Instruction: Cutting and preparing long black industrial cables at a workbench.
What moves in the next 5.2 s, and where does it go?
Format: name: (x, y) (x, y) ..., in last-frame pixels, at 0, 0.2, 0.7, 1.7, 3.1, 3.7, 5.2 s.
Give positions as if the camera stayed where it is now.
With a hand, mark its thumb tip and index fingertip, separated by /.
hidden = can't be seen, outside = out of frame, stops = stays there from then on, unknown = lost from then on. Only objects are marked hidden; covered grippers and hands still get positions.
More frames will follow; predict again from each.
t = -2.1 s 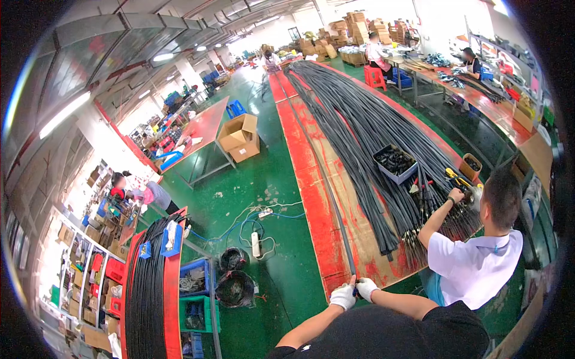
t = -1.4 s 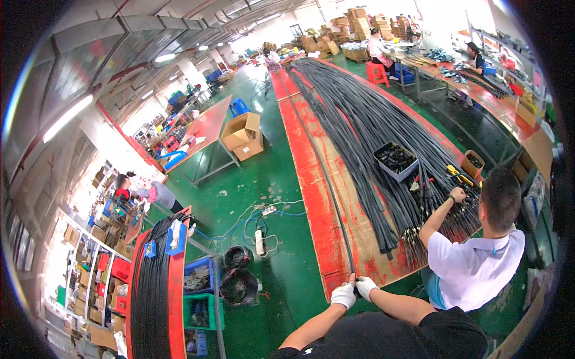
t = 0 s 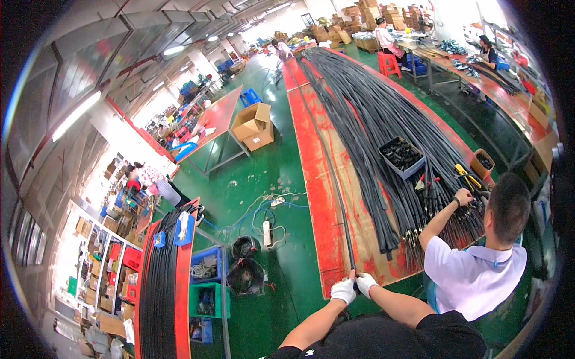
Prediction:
long black sleeved cable: (330, 163) (332, 162) (331, 166) (329, 175) (329, 183) (328, 182) (326, 175)
thin metal pull rod with green string loop: hidden hidden hidden hidden (354, 316) (353, 313) (357, 305)
right hand: (354, 279)/(352, 277) (356, 279)/(353, 277) (357, 280)/(357, 282) (359, 297)/(359, 298) (358, 313)/(353, 318) (355, 311)/(351, 315) (355, 304)/(352, 308)

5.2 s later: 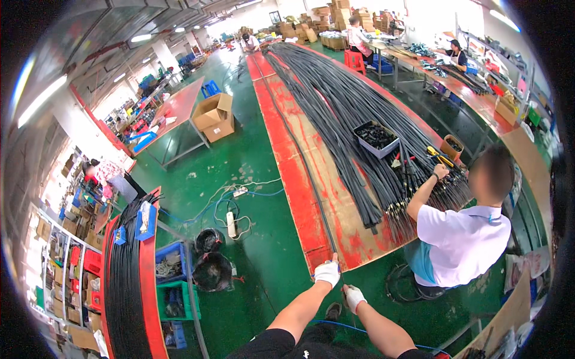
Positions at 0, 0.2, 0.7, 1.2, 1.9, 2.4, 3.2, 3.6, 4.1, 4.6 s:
small blue snips: hidden hidden hidden hidden hidden hidden hidden hidden (306, 257) (328, 255)
thin metal pull rod with green string loop: (344, 285) (341, 286) (342, 277) (342, 282) (341, 281) (342, 283) (336, 267) (337, 263) (335, 274) (341, 298)
left hand: (334, 268)/(333, 254) (334, 271)/(331, 255) (336, 271)/(333, 253) (335, 271)/(332, 253) (334, 269)/(332, 253) (335, 271)/(333, 253) (325, 250)/(325, 237) (330, 256)/(325, 240) (325, 251)/(321, 237) (326, 256)/(323, 242)
right hand: (343, 284)/(340, 289) (341, 285)/(339, 290) (343, 277)/(339, 282) (342, 281)/(338, 286) (341, 282)/(337, 288) (342, 281)/(339, 287) (335, 267)/(332, 273) (337, 261)/(334, 267) (334, 274)/(331, 278) (347, 305)/(343, 311)

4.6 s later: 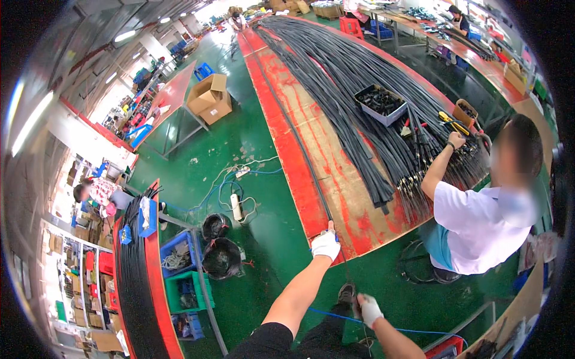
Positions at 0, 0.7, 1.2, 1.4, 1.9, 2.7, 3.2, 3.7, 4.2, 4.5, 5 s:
long black sleeved cable: (295, 130) (303, 143) (299, 146) (313, 139) (309, 151) (305, 152) (311, 160) (315, 153) (309, 166) (308, 172) (301, 168)
small blue snips: (336, 238) (306, 245) (311, 257) (318, 249) (311, 252) (315, 259) (317, 264) (320, 265) (313, 265) (317, 271) (308, 266)
thin metal pull rod with green string loop: (351, 285) (356, 314) (358, 309) (353, 257) (363, 324) (354, 286) (366, 331) (353, 276) (363, 330) (364, 320) (359, 319)
left hand: (334, 239)/(330, 222) (328, 231)/(324, 219) (332, 248)/(331, 232) (340, 239)/(339, 225) (336, 243)/(333, 228) (335, 247)/(332, 230) (339, 258)/(339, 241) (342, 257)/(342, 242) (335, 258)/(334, 243) (338, 263)/(338, 249) (330, 259)/(329, 245)
right hand: (357, 294)/(353, 300) (367, 350)/(365, 352) (367, 319)/(362, 324) (351, 252)/(346, 259) outside (355, 286)/(353, 291) outside (354, 272)/(350, 276) outside (374, 351)/(373, 352) (362, 321)/(359, 323)

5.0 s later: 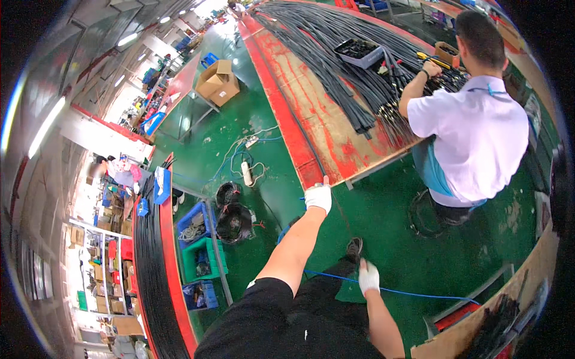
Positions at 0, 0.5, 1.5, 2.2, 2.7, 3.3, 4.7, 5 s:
long black sleeved cable: (286, 102) (296, 103) (299, 111) (301, 120) (307, 126) (312, 127) (311, 133) (311, 136)
small blue snips: (303, 197) (309, 200) (335, 205) (334, 209) (338, 215) (332, 215) (332, 209) (331, 209)
thin metal pull rod with green string loop: (360, 258) (372, 278) (369, 297) (353, 248) (358, 259) (339, 237) (337, 250) (341, 246)
left hand: (323, 188)/(323, 176) (332, 192)/(330, 174) (331, 205)/(328, 185) (329, 210)/(328, 190) (333, 214)/(332, 192) (329, 220)/(325, 195) (330, 214)/(330, 189) (328, 215)/(329, 190)
right hand: (363, 260)/(362, 265) (385, 317)/(383, 319) (378, 327)/(375, 330) (355, 251)/(355, 259) (359, 261)/(358, 270) (338, 233)/(338, 238) (338, 252)/(338, 252) (359, 213)/(355, 207)

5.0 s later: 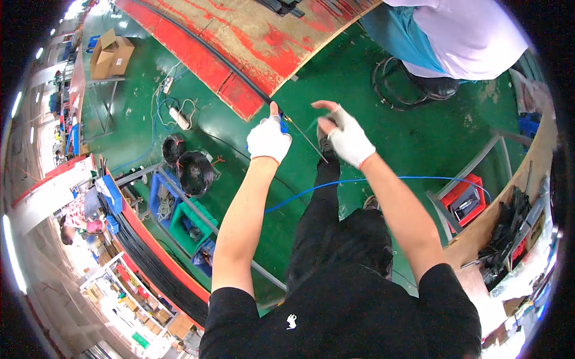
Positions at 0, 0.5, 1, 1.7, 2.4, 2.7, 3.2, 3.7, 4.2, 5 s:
long black sleeved cable: (214, 51) (219, 53) (221, 49) (221, 50) (224, 51) stops
thin metal pull rod with green string loop: (316, 165) (320, 154) (325, 143) (322, 141) (310, 134) (319, 136) (335, 141) (332, 166) (330, 158) hidden
right hand: (324, 122)/(314, 115) (288, 126)/(288, 112) (291, 115)/(289, 115) (289, 119)/(289, 113) (287, 123)/(292, 121) (291, 123)/(292, 120) (279, 115)/(284, 125) (313, 151)/(316, 159) (319, 138)/(310, 137) (324, 128)/(324, 132)

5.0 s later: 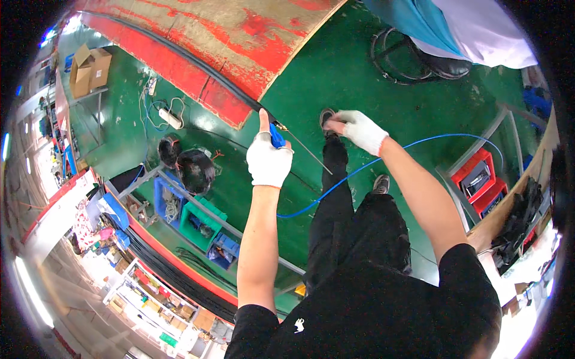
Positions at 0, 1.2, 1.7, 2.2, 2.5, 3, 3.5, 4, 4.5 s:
long black sleeved cable: (196, 61) (206, 71) (209, 71) (205, 70) (202, 69) (131, 55) (131, 55) (104, 50) (99, 40)
small blue snips: (277, 136) (288, 132) (287, 133) (287, 133) (285, 132) (339, 199) (395, 235) (305, 191) (241, 159)
thin metal pull rod with green string loop: hidden (343, 146) (357, 155) (357, 156) (358, 160) (413, 184) (400, 287) (335, 180) (324, 153)
left hand: (283, 146)/(259, 112) (292, 138)/(261, 112) (295, 137)/(259, 114) (293, 134)/(261, 114) (290, 135)/(260, 112) (337, 195)/(340, 182) (397, 249)/(412, 231) (313, 206)/(312, 187) (251, 175)/(247, 153)
right hand: (329, 125)/(328, 127) (285, 119)/(285, 121) (298, 128)/(300, 132) (292, 125)/(295, 131) (293, 130)/(297, 134) (351, 111)/(349, 119) (287, 214)/(293, 215) (277, 106)/(302, 85) (290, 89)/(297, 83)

